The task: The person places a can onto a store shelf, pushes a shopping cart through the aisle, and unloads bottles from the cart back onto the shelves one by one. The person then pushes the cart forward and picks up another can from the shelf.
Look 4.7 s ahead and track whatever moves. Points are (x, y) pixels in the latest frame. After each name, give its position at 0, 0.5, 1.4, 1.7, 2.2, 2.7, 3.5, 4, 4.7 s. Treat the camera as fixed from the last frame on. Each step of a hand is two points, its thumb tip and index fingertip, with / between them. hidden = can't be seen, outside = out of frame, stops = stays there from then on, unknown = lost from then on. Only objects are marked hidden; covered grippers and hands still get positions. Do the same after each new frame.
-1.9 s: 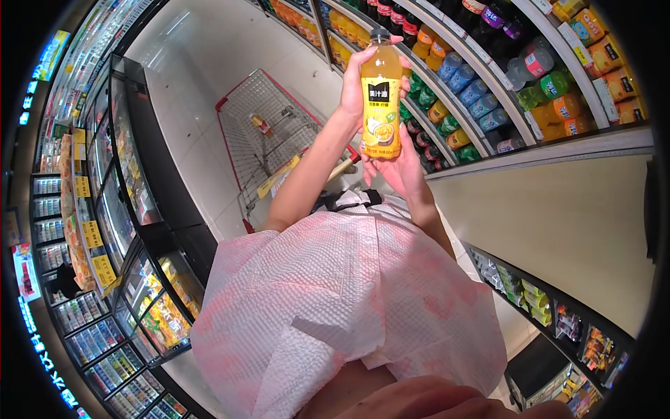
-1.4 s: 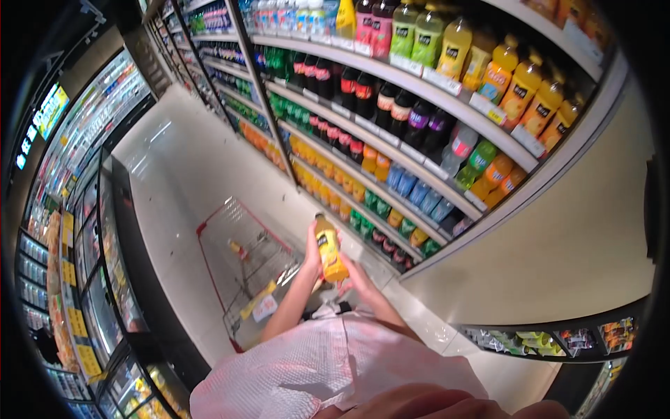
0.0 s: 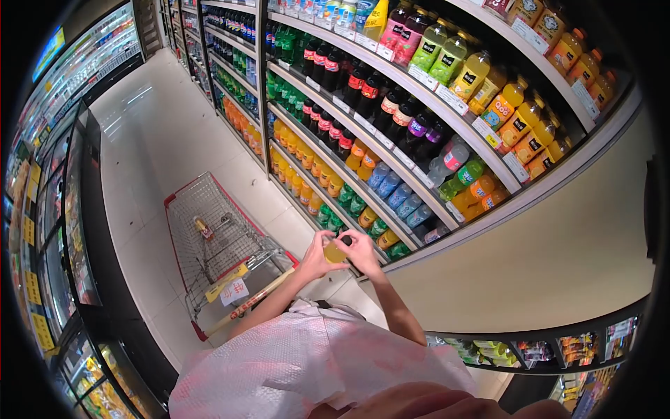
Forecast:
yellow juice bottle: (336, 250) (474, 99) (483, 92) (483, 93) (484, 92) (485, 90) (485, 90) hidden hidden
red-trimmed wire shopping cart: (220, 249) (220, 251) (223, 248) (222, 249) (212, 249) (212, 235) (179, 184) (175, 148) (163, 112)
left hand: (347, 266)/(331, 234) (271, 278)/(258, 273) (269, 281)/(264, 286) (270, 280)/(267, 285) (273, 278)/(271, 276) (217, 328)/(203, 329) (170, 266)/(166, 269) (151, 216)/(150, 218) (146, 165)/(144, 168)
right hand: (336, 242)/(338, 239) (489, 87)/(492, 85) (496, 61)/(502, 63) (493, 58)/(506, 64) (288, 241)/(298, 250) (294, 247)/(305, 259) (252, 198)/(260, 209) (230, 159)/(236, 171) (209, 112)/(216, 122)

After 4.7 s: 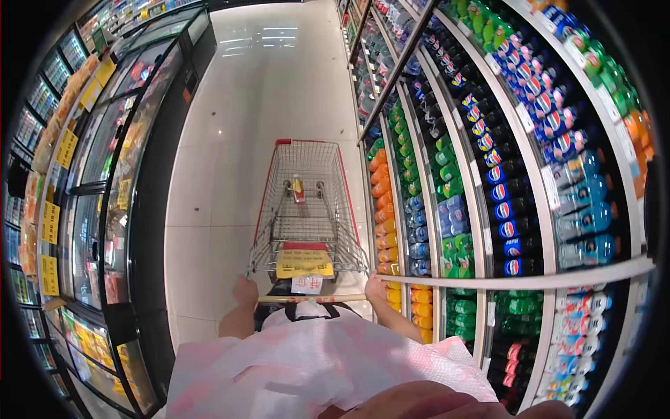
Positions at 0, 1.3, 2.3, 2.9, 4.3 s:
red-trimmed wire shopping cart: (307, 212) (300, 74) (298, 29) (298, 14) outside
left hand: (252, 284)/(247, 282) (251, 112)/(246, 113) (261, 46)/(259, 48) (265, 28)/(262, 29) (270, 2)/(269, 3)
right hand: (376, 272)/(374, 285) (348, 108)/(347, 123) (333, 47)/(333, 58) (326, 27)/(326, 36) (317, 5)/(318, 12)

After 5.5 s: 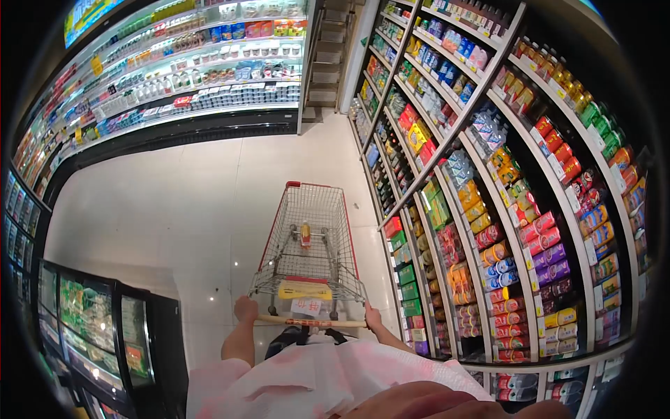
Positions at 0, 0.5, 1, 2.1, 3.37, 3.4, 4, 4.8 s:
red-trimmed wire shopping cart: (310, 247) (307, 195) (312, 174) (349, 194) (330, 150) (330, 146) (330, 149) (365, 93)
amber drink bottle with gold and red label: (306, 235) (306, 235) (306, 235) (306, 235) (306, 235) (306, 235) (325, 227) (373, 178)
left hand: (253, 302)/(249, 302) (244, 262)/(239, 263) (240, 226)/(234, 224) (275, 260)/(270, 260) (275, 257)/(272, 251) (275, 257)/(272, 251) (278, 250)/(275, 249) (292, 225)/(278, 209)
right hand: (365, 300)/(365, 315) (352, 264)/(352, 277) (335, 248)/(337, 258) (383, 272)/(383, 287) (331, 235)/(338, 232) (330, 233)/(337, 230) (320, 211)/(323, 217) (375, 165)/(374, 160)

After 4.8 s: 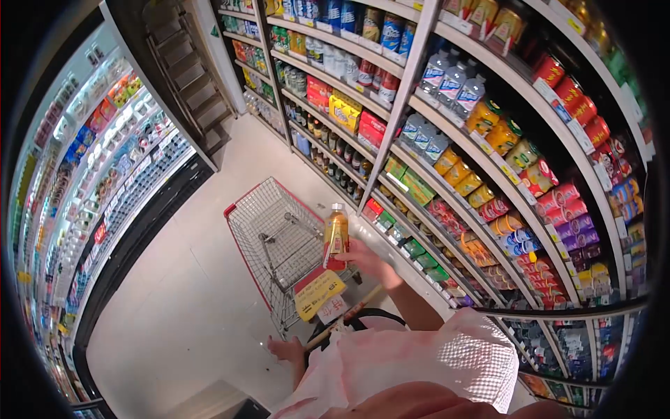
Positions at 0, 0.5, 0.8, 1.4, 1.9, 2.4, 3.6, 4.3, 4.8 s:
amber drink bottle with gold and red label: (336, 238) (444, 148) (488, 68) (535, 41) (534, 40) (532, 42) (528, 48) stops
left hand: (293, 340)/(269, 337) (352, 191)/(336, 167) (480, 111)/(464, 66) (527, 57)/(520, 23) (532, 63)/(518, 26) (531, 62)/(526, 36) (499, 55)/(507, 43) (311, 73)/(308, 63) (276, 292)/(273, 297)
right hand: (336, 258)/(329, 242) (437, 163)/(447, 134) (473, 81)/(491, 59) (531, 43)/(550, 22) (531, 36)/(549, 17) (532, 33)/(542, 22) (568, 67)/(563, 39) (460, 82)/(456, 73) (371, 256)/(373, 256)

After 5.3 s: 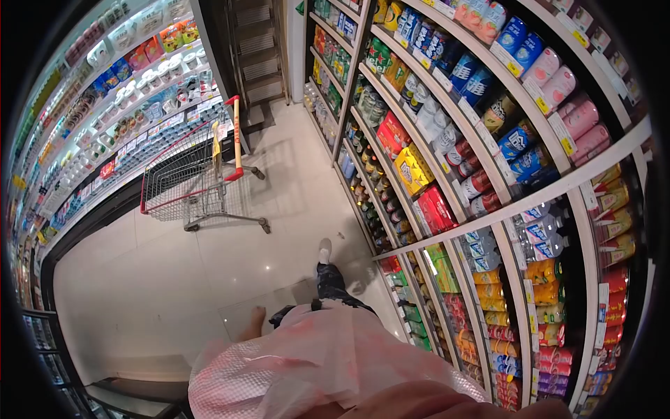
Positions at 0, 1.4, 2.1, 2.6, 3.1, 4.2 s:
red-trimmed wire shopping cart: (194, 173) (216, 189) (216, 198) (221, 200) (235, 203) (272, 196)
left hand: (264, 306)/(259, 305) (249, 218)/(243, 223) (228, 257)/(223, 257) (222, 272)/(217, 271) (225, 273)/(220, 272) (290, 261)/(279, 247)
right hand: (368, 302)/(368, 302) (310, 183)/(309, 177) (263, 204)/(264, 202) (268, 231)/(269, 227) (323, 186)/(324, 182) (480, 168)/(486, 174)

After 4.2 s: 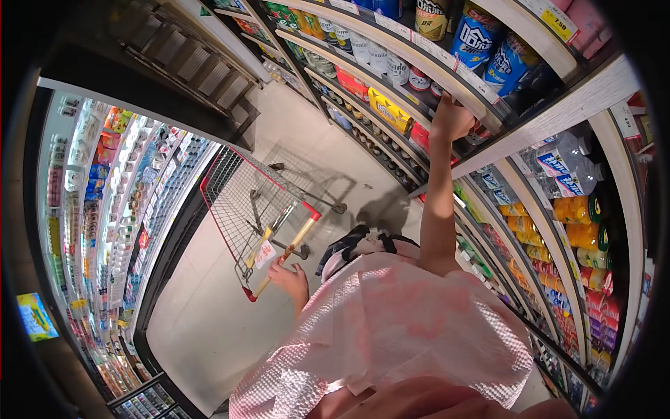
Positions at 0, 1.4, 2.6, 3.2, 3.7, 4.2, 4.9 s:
red-trimmed wire shopping cart: (254, 215) (224, 204) stops
red and white Budweiser can: (452, 105) (415, 108) (396, 155) (369, 150) (371, 141) (377, 147) (358, 151)
left hand: (294, 266)/(278, 259) (391, 145)/(369, 96) (376, 216)/(392, 171) (340, 214)/(372, 182) (359, 194)/(366, 167) (353, 198)/(366, 171) (326, 180)/(359, 178)
right hand: (447, 89)/(461, 91) (397, 103)/(435, 87) (397, 115)/(431, 93) (406, 131)/(346, 100) (399, 111)/(368, 100) (390, 136)/(375, 108) (380, 124)/(349, 108)

